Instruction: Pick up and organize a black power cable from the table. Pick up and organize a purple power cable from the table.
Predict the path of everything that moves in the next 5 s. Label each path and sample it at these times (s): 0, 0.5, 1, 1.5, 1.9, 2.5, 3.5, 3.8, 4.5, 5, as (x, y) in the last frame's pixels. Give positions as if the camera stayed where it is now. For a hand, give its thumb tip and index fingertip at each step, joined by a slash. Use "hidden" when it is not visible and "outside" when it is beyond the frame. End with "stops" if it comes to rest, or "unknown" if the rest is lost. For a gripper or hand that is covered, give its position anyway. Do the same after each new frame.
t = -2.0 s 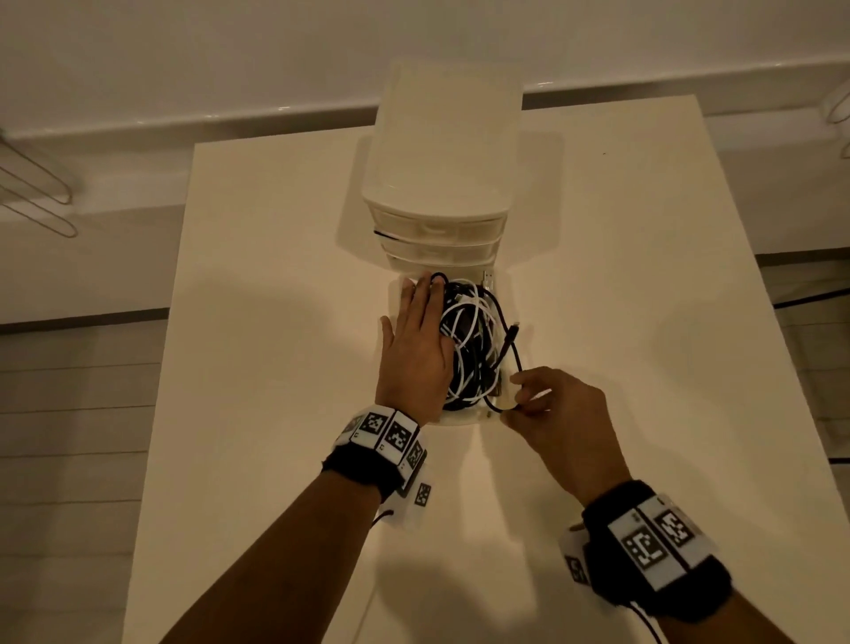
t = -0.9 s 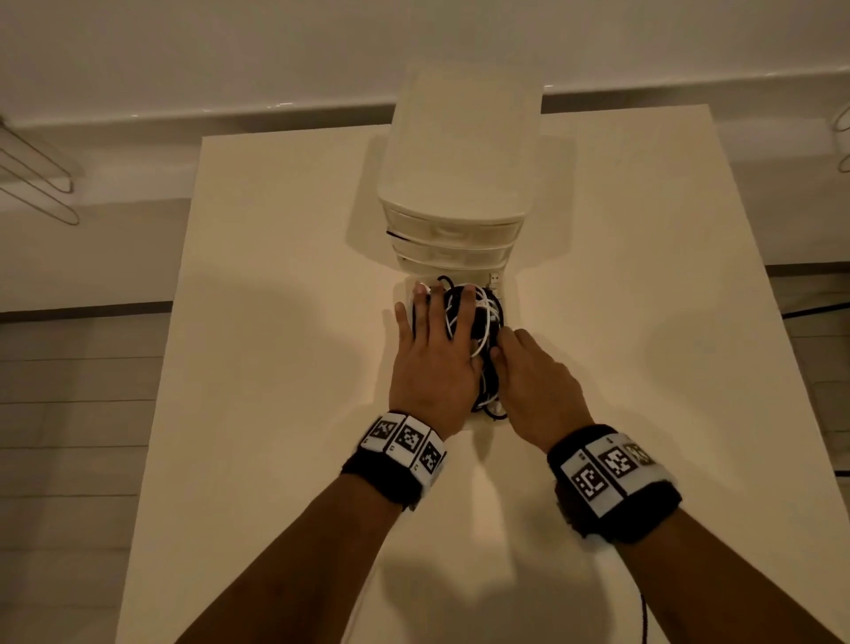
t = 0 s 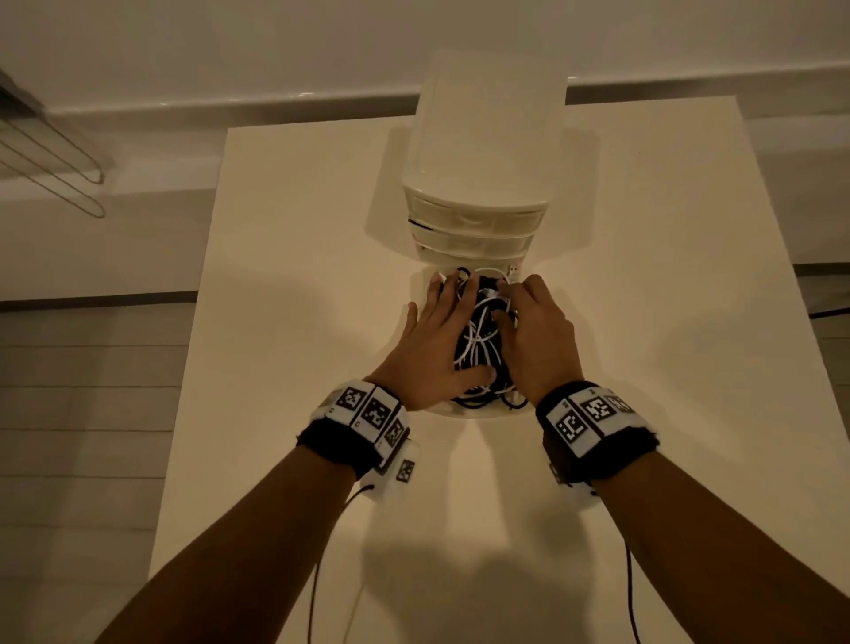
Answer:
white plastic drawer cabinet: (483, 159) (483, 159) (483, 159) (483, 159) (483, 159) (489, 161) (454, 170) (443, 171) (444, 172) (437, 167)
bundle of black and white cables: (479, 339) (462, 344) (461, 347) (455, 344) (474, 335) (478, 333) (495, 326) (497, 321) stops
translucent plastic drawer: (474, 349) (474, 349) (458, 356) (454, 354) (471, 345) (478, 342) (497, 335) (502, 331) stops
left hand: (497, 368)/(472, 276) (446, 386)/(460, 352) (451, 399)/(457, 372) (455, 411)/(429, 346) (432, 349)/(432, 313) (463, 186)/(447, 150) (417, 198)/(411, 145) (414, 207)/(407, 147) (508, 250)/(475, 117) (474, 255)/(476, 142)
right hand: (504, 307)/(497, 288) (450, 367)/(479, 284) (449, 347)/(446, 276) (436, 345)/(454, 293) (439, 335)/(478, 278) (391, 363)/(476, 273) (430, 364)/(482, 273) (439, 359)/(490, 264) (433, 346)/(487, 259) (432, 335)/(480, 264)

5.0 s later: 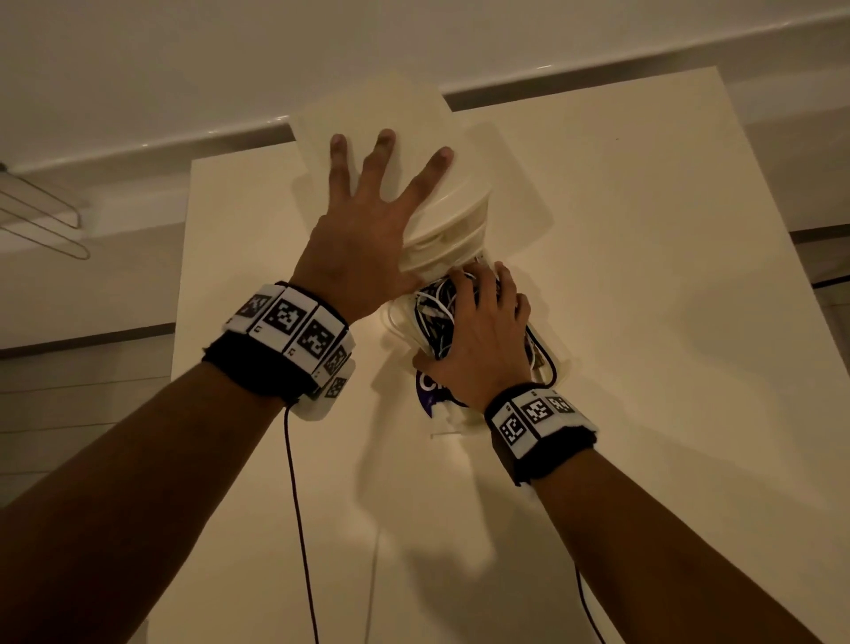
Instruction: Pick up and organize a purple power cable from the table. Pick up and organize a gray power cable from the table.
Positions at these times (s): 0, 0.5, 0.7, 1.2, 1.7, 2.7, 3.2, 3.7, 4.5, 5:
bundle of black and white cables: (475, 333) (490, 339) (484, 342) (480, 344) (480, 343) (479, 344) (478, 338) (470, 330) (453, 346) (452, 344)
translucent plastic drawer: (482, 341) (498, 345) (494, 349) (489, 349) (488, 349) (487, 347) (485, 343) (475, 336) (459, 352) (459, 350)
left hand: (443, 275)/(431, 157) (427, 279)/(438, 153) (428, 289)/(433, 157) (432, 350)/(417, 323) (428, 326)/(419, 297) (418, 317)/(412, 302) (425, 251)/(401, 174) (419, 248)/(409, 181) (418, 260)/(407, 191) (419, 262)/(410, 196)
right hand: (412, 361)/(456, 280) (447, 314)/(480, 272) (476, 305)/(473, 271) (483, 300)/(469, 277) (440, 312)/(454, 281) (417, 381)/(455, 288) (415, 364)/(457, 285) (401, 347)/(459, 275) (399, 325)/(466, 261) (420, 345)/(434, 301)

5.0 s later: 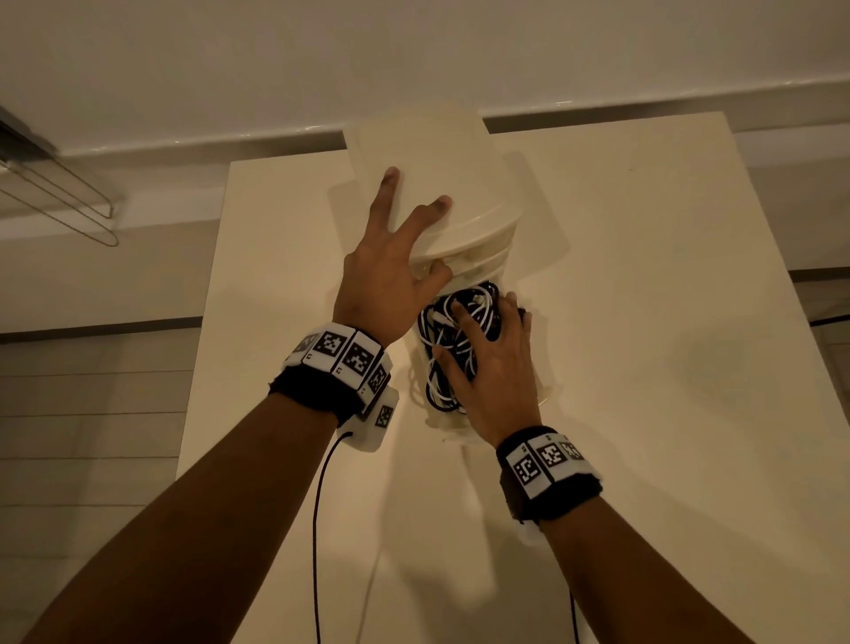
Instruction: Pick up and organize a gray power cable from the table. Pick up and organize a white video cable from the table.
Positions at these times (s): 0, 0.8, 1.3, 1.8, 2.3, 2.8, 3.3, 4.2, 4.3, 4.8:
white plastic drawer cabinet: (436, 199) (432, 197) (435, 203) (438, 204) (434, 205) (434, 210) (434, 210) (437, 195) (436, 194) (482, 211)
bundle of black and white cables: (470, 347) (472, 346) (473, 347) (474, 349) (474, 349) (471, 351) (476, 348) (471, 346) (472, 346) (475, 365)
translucent plastic drawer: (477, 353) (477, 353) (478, 354) (479, 357) (480, 355) (477, 359) (481, 357) (471, 354) (472, 355) (473, 373)
left hand: (447, 268)/(444, 207) (448, 262)/(441, 205) (444, 262)/(441, 208) (445, 267)/(444, 208) (446, 266)/(445, 208) (422, 344)/(416, 337) (468, 325)/(461, 333) (458, 311)/(399, 273) (461, 307)/(402, 270) (456, 316)/(423, 290)
right hand: (440, 345)/(455, 306) (427, 380)/(459, 308) (437, 363)/(460, 299) (420, 375)/(440, 309) (432, 367)/(445, 331) (451, 361)/(446, 326) (491, 344)/(499, 294) (473, 135)/(501, 107) (435, 190)/(466, 130) (474, 218)/(526, 157)

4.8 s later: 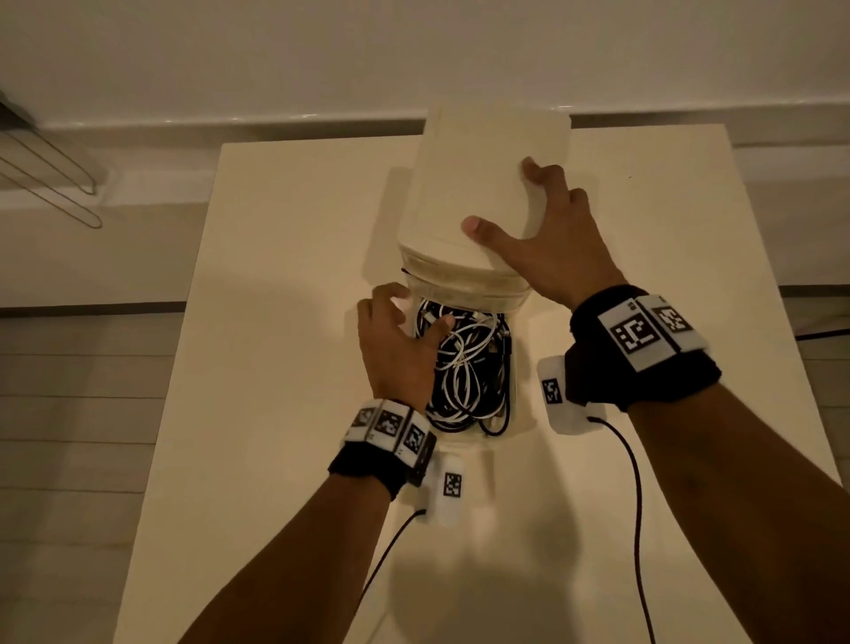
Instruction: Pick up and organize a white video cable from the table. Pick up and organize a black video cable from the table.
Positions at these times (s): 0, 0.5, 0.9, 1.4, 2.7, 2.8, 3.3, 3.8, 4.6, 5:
white plastic drawer cabinet: (481, 210) (494, 217) (490, 217) (493, 217) (492, 222) (493, 220) (491, 222) stops
left hand: (448, 315)/(415, 287) (534, 404)/(454, 329) (519, 397)/(463, 330) (517, 381)/(492, 330) (520, 365)/(460, 317) (517, 373)/(473, 317) (516, 409)/(467, 334) (525, 402)/(475, 337) (507, 410)/(457, 335) (519, 412)/(458, 338)
right hand: (471, 216)/(528, 157) (469, 228)/(514, 169) (478, 231)/(495, 170) (481, 229)/(501, 172) (478, 241)/(498, 182) (479, 240)/(499, 181) (477, 242)/(495, 182) (481, 239)/(501, 181) (478, 246)/(499, 186) (447, 305)/(499, 191)

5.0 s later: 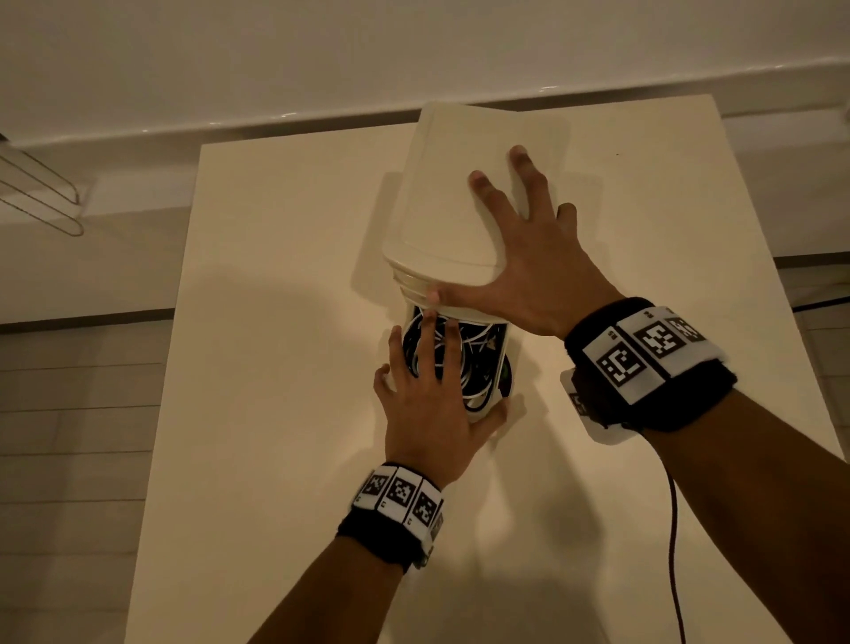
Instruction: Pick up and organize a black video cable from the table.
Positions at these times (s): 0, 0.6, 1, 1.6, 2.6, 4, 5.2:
white plastic drawer cabinet: (470, 212) (465, 218) (473, 216) (478, 217) (473, 221) (474, 225) (471, 233)
left hand: (514, 400)/(449, 329) (512, 401)/(452, 336) (507, 405)/(458, 333) (505, 400)/(459, 331) (448, 386)/(460, 345) (450, 362)/(444, 322) (467, 384)/(456, 344)

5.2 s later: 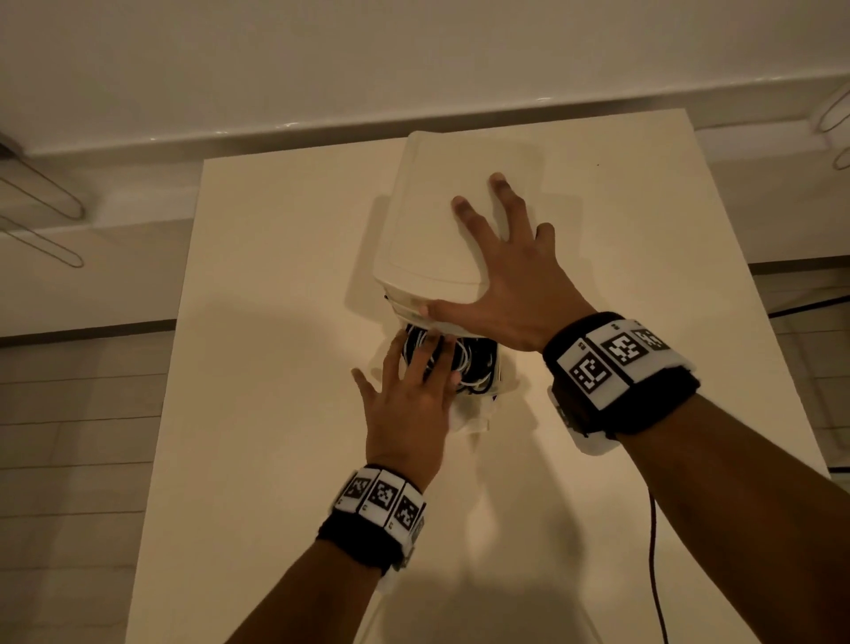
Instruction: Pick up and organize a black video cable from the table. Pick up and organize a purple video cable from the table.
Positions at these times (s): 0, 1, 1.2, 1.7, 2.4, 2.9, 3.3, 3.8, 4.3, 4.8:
left hand: (458, 380)/(447, 342) (496, 366)/(450, 336) (486, 374)/(429, 323) (435, 326)/(421, 309) (406, 323)/(405, 327) (399, 332)/(406, 311) (402, 344)/(385, 318) (426, 386)/(394, 331) (425, 385)/(396, 332) (438, 394)/(414, 351)
right hand: (422, 307)/(462, 195) (421, 288)/(475, 191) (423, 288)/(475, 189) (425, 290)/(475, 189) (416, 287)/(471, 191) (423, 288)/(476, 189) (422, 292)/(471, 191) (427, 309)/(460, 199) stops

